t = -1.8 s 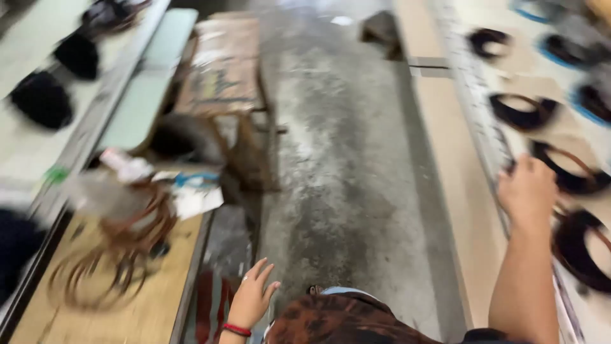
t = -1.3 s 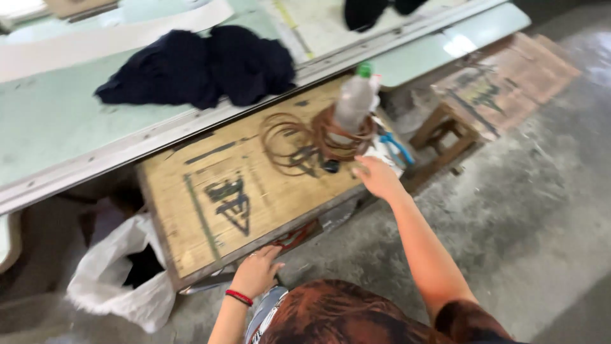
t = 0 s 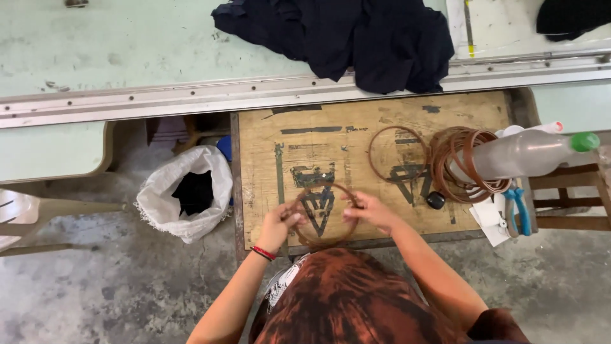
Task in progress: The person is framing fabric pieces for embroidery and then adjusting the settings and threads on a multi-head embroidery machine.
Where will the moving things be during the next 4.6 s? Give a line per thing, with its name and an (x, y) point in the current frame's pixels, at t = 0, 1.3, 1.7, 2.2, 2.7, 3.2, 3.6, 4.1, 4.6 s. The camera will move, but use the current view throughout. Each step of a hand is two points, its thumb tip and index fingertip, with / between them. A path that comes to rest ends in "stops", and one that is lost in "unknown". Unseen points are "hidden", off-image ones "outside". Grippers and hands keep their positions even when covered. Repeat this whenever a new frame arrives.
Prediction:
brown outer embroidery hoop ring: (325, 215) (314, 183) stops
brown inner embroidery hoop ring: (325, 214) (313, 183) (313, 184) (315, 185) (315, 185) (315, 186) (314, 186) (315, 184) (369, 167)
left hand: (299, 215)/(300, 205) (309, 211)/(285, 172) (313, 213)/(310, 204) (320, 216)/(315, 209) (318, 216)/(314, 211) (321, 220)/(315, 213) (318, 217)/(315, 214) (319, 228)/(318, 213) (322, 220)/(312, 194)
right hand: (343, 212)/(340, 197) (339, 183)/(337, 166) (338, 185)/(336, 166) (345, 181)/(339, 166) (346, 182)/(341, 167) (343, 184)/(338, 169) (343, 184)/(337, 169) (339, 191)/(334, 166) (384, 164)/(389, 141)

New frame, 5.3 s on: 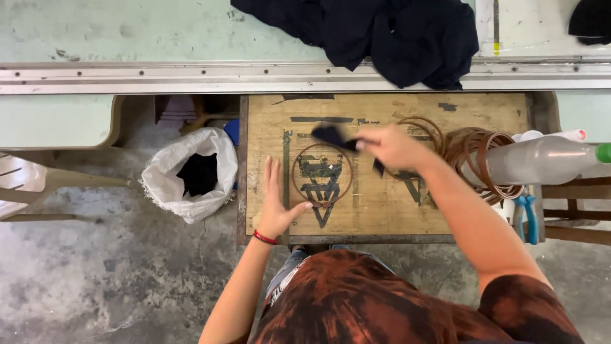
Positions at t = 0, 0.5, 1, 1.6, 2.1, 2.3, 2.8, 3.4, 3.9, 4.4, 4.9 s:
brown inner embroidery hoop ring: (409, 149) (409, 149) (409, 149) (409, 149) (406, 153) (408, 151) (315, 177) (322, 174) (319, 169) stops
curved dark navy fabric piece: (342, 141) (332, 180) (323, 193) (321, 192) (321, 189) (320, 190) (318, 189) (322, 188) stops
left hand: (313, 204)/(277, 158) (300, 188)/(320, 184) (302, 193)/(316, 184) (307, 213)/(325, 191) (320, 222)/(328, 200) (327, 217)/(323, 186) (297, 192)/(293, 169) (312, 164)/(305, 148) (311, 163)/(303, 147) (314, 168)/(304, 146) (314, 166)/(316, 143)
right hand: (358, 151)/(349, 147) (369, 170)/(346, 174) (355, 194)/(335, 186) (356, 193)/(334, 184) (390, 177)/(395, 164) (392, 176)/(397, 173) (332, 202)/(329, 203) (334, 163)/(340, 145) (324, 166)/(334, 145) stops

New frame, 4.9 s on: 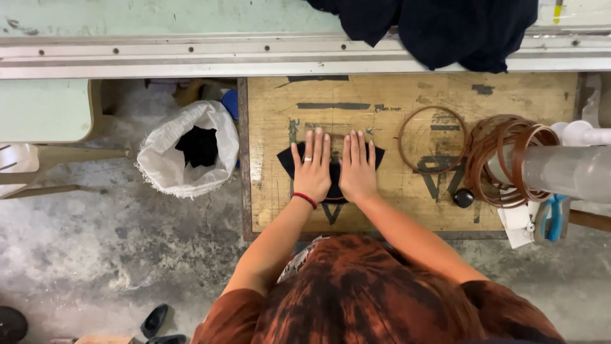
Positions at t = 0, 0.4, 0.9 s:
left hand: (325, 160)/(329, 135) (319, 174)/(326, 159) (326, 199)/(324, 198)
right hand: (337, 158)/(345, 135) (336, 174)/(339, 149) (331, 199)/(335, 200)

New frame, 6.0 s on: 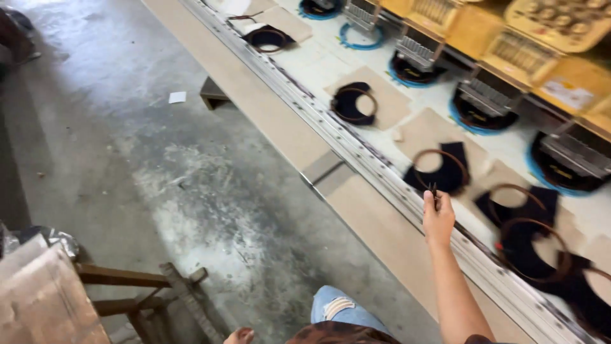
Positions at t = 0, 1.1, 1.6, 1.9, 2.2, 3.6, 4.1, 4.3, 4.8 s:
red-handled thread snips: (434, 195) (293, 63) (295, 62) (296, 70) (300, 74) (287, 5) outside stops
right hand: (429, 191)/(429, 195) (292, 59)/(298, 65) (293, 57)/(299, 62) (293, 63)/(300, 70) (295, 69)/(301, 73) (285, 4)/(288, 6) outside outside outside

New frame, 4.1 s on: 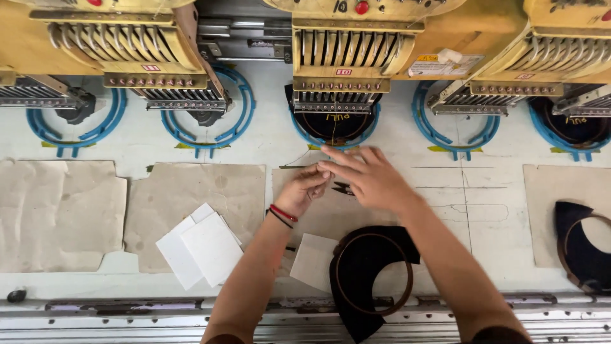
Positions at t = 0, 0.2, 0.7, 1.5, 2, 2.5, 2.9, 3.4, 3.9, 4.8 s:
left hand: (329, 173)/(330, 171) (332, 161)/(334, 158) (326, 126)/(335, 121) (338, 142)/(339, 146) (318, 129)/(325, 122) (327, 124)/(334, 118) stops
right hand: (350, 176)/(325, 162) (343, 137)/(343, 136) (356, 106)/(356, 107) (352, 131)/(338, 124) (347, 128)/(347, 126) (339, 121)/(340, 120) stops

